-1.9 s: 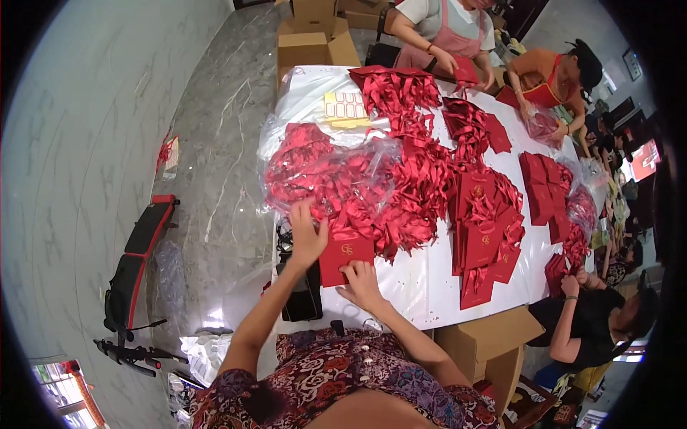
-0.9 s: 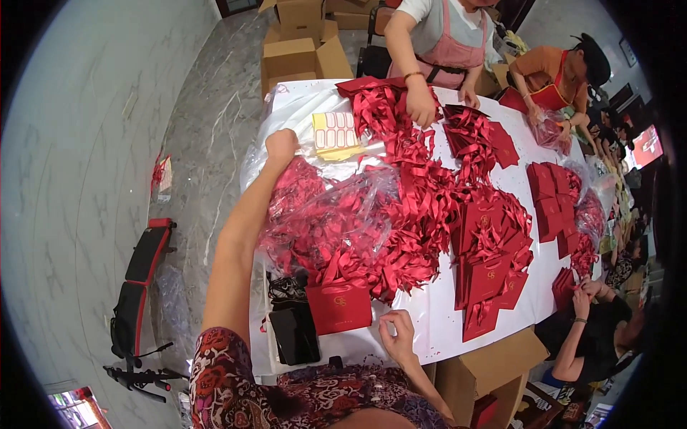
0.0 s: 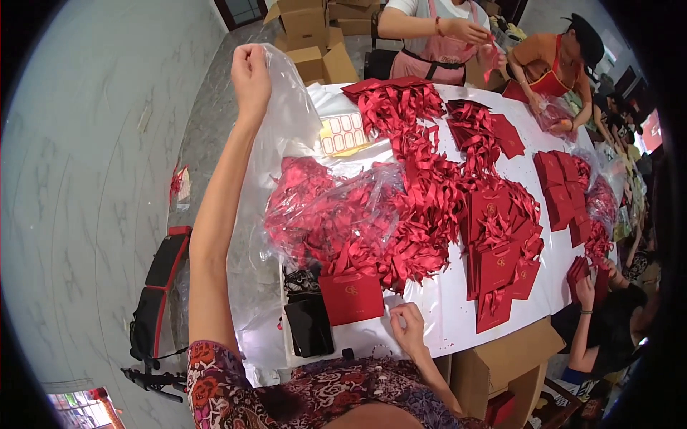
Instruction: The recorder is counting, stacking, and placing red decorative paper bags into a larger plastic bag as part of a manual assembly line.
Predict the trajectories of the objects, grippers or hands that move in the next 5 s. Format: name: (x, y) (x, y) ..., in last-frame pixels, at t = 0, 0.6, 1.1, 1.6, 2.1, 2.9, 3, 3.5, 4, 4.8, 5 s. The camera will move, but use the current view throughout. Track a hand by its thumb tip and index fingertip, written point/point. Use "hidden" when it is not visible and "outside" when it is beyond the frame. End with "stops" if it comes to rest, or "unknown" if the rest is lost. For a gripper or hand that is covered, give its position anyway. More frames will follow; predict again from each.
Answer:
clear plastic bag: (277, 139) (390, 304) (418, 328) (421, 324) (439, 312) (437, 315) (446, 315) (427, 316) (425, 315) (415, 314) (425, 314)
left hand: (258, 48)/(261, 52) (404, 229)/(415, 238) (418, 319)/(416, 293) (414, 301)/(411, 298) (430, 297)/(422, 301) (413, 296)/(404, 287) (423, 313)/(421, 304) (390, 295)/(389, 294) (441, 329)/(446, 309) (413, 299)/(411, 289) (416, 316)/(407, 304)
right hand: (394, 315)/(394, 312) (420, 315)/(429, 301) (461, 298)/(457, 298) (459, 278)/(461, 275) (420, 322)/(427, 320) (441, 326)/(437, 318) (437, 326)/(434, 316) (479, 320)/(489, 310) (453, 317)/(453, 319) (447, 320)/(446, 318) (446, 325)/(451, 329)

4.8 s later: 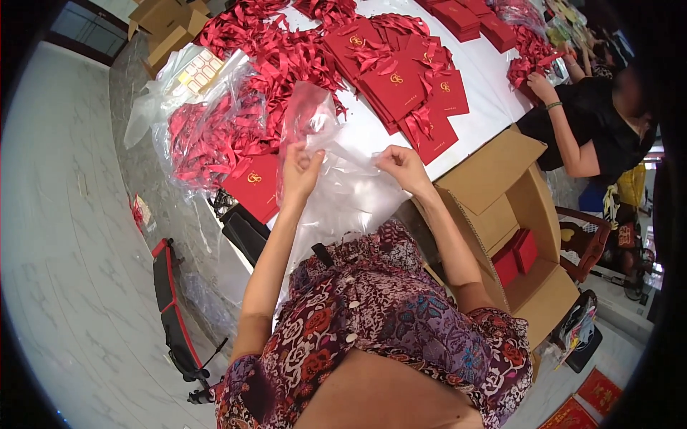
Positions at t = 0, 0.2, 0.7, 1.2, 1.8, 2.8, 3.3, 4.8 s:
clear plastic bag: (338, 172) (344, 164) (328, 156) (332, 159) (332, 160) (327, 158) (328, 160) (348, 180)
left hand: (325, 157)/(320, 150) (328, 168)/(308, 160) (365, 177)/(365, 179) (351, 172)/(351, 172) (364, 183)/(364, 189) (347, 182)/(344, 181) (350, 175)/(352, 180) (306, 202)/(306, 194)
right hand: (376, 162)/(377, 161) (374, 165)/(385, 168) (358, 187)/(367, 178) (369, 188)/(371, 177) (373, 184)/(375, 188) (367, 178)/(366, 178) (358, 184)/(361, 180) (405, 136)/(395, 133)

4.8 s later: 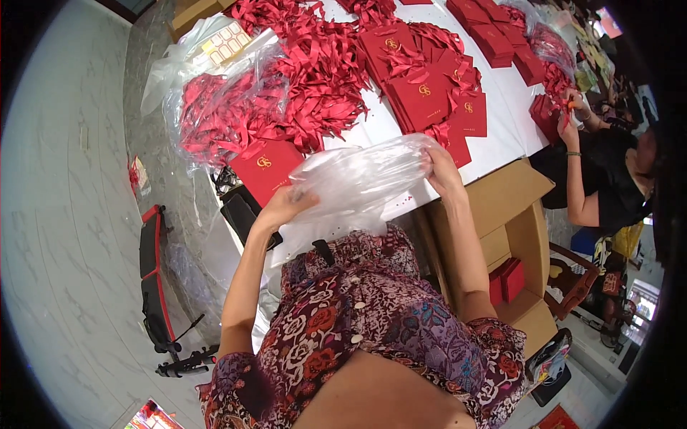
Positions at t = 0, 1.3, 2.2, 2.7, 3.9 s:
left hand: (314, 196)/(314, 187) (308, 187)/(303, 176) (362, 226)/(363, 220) (341, 209)/(337, 171) (360, 191)/(357, 161)
right hand: (422, 147)/(412, 143) (418, 176)/(426, 171) (360, 147)/(362, 131) (383, 201)/(376, 167) (361, 170)/(359, 150)

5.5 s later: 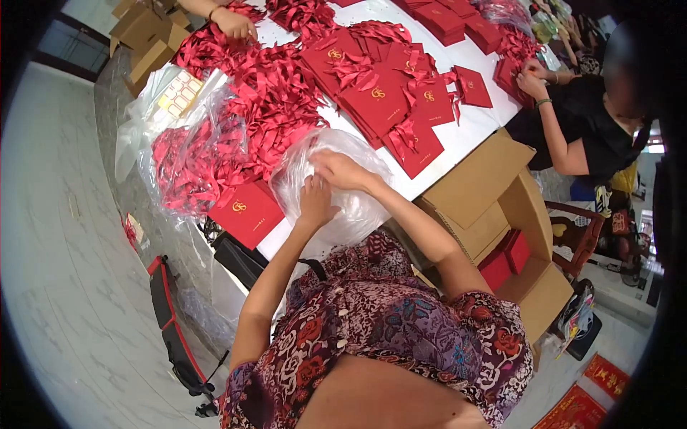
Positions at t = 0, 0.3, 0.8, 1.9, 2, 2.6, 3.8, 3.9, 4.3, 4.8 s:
bundle of red paper bags with ribbons: (414, 149) (414, 149) (413, 147) (374, 98) (376, 97) (375, 109) (392, 117) (391, 117) (408, 123) (401, 137)
left hand: (337, 210)/(327, 177) (352, 198)/(351, 184) (391, 200)/(394, 181) (381, 132)/(369, 126) (379, 131)/(365, 126) (371, 111)/(367, 113) (381, 130)/(378, 118) (381, 131)/(379, 119) (372, 109)/(341, 91) (383, 110)/(384, 106)
right hand: (317, 159)/(314, 141) (409, 147)/(409, 146) (426, 143)/(433, 135) (398, 90)/(403, 84) (399, 91)/(404, 85) (388, 98)/(401, 91) (410, 137)/(417, 129) (408, 135)/(417, 126) (409, 146)/(425, 142) (389, 163)/(412, 145)

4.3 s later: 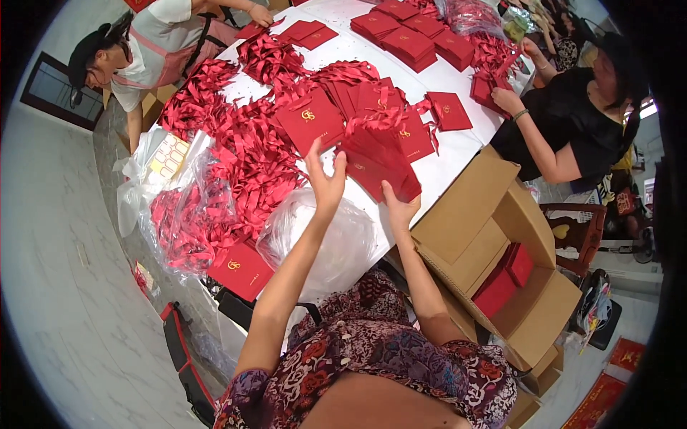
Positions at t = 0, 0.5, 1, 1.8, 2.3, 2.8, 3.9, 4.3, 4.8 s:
bundle of red paper bags with ribbons: (378, 161) (373, 176) (370, 181) (367, 181) (369, 180) (367, 181) (340, 226) (345, 235) (344, 259)
left hand: (342, 155)/(312, 142) (353, 153)/(354, 148) (349, 155)/(354, 152) unknown
right hand: (383, 183)/(398, 175) (367, 201)/(386, 180) (366, 205)/(384, 182) (364, 206)/(383, 181) (363, 206)/(381, 179) (366, 202)/(380, 183) (373, 241)/(376, 221) (362, 237)/(359, 212) (363, 247)/(356, 220)

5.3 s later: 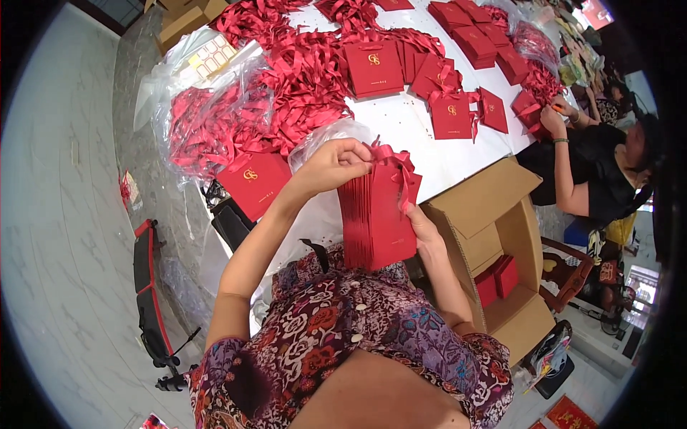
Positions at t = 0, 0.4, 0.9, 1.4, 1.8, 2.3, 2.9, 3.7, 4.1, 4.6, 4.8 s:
clear plastic bag: (322, 145) (322, 145) (322, 145) (322, 145) (315, 168) (310, 180) (352, 181) (366, 175) (366, 185) (372, 187) (374, 184)
bundle of red paper bags with ribbons: (378, 212) (389, 212) (370, 190) (371, 195) (353, 178) (350, 183) (353, 174) stops
left hand: (370, 166)/(367, 162) (332, 142)/(323, 130) (353, 225)/(318, 180) (325, 200)/(302, 183) (313, 190)/(306, 182) (306, 184)/(309, 182) (359, 204)/(355, 173) (355, 203)/(353, 166) (354, 202)/(352, 163) stops
right hand: (402, 201)/(385, 192) (416, 203)/(391, 194) (386, 184)/(381, 172) (385, 192)/(380, 175) (365, 173)/(361, 160) (356, 179)/(360, 162) (371, 175)/(377, 162) (384, 136)/(389, 132) (385, 190)/(391, 184) (402, 202)/(402, 189) (410, 209)/(413, 196)

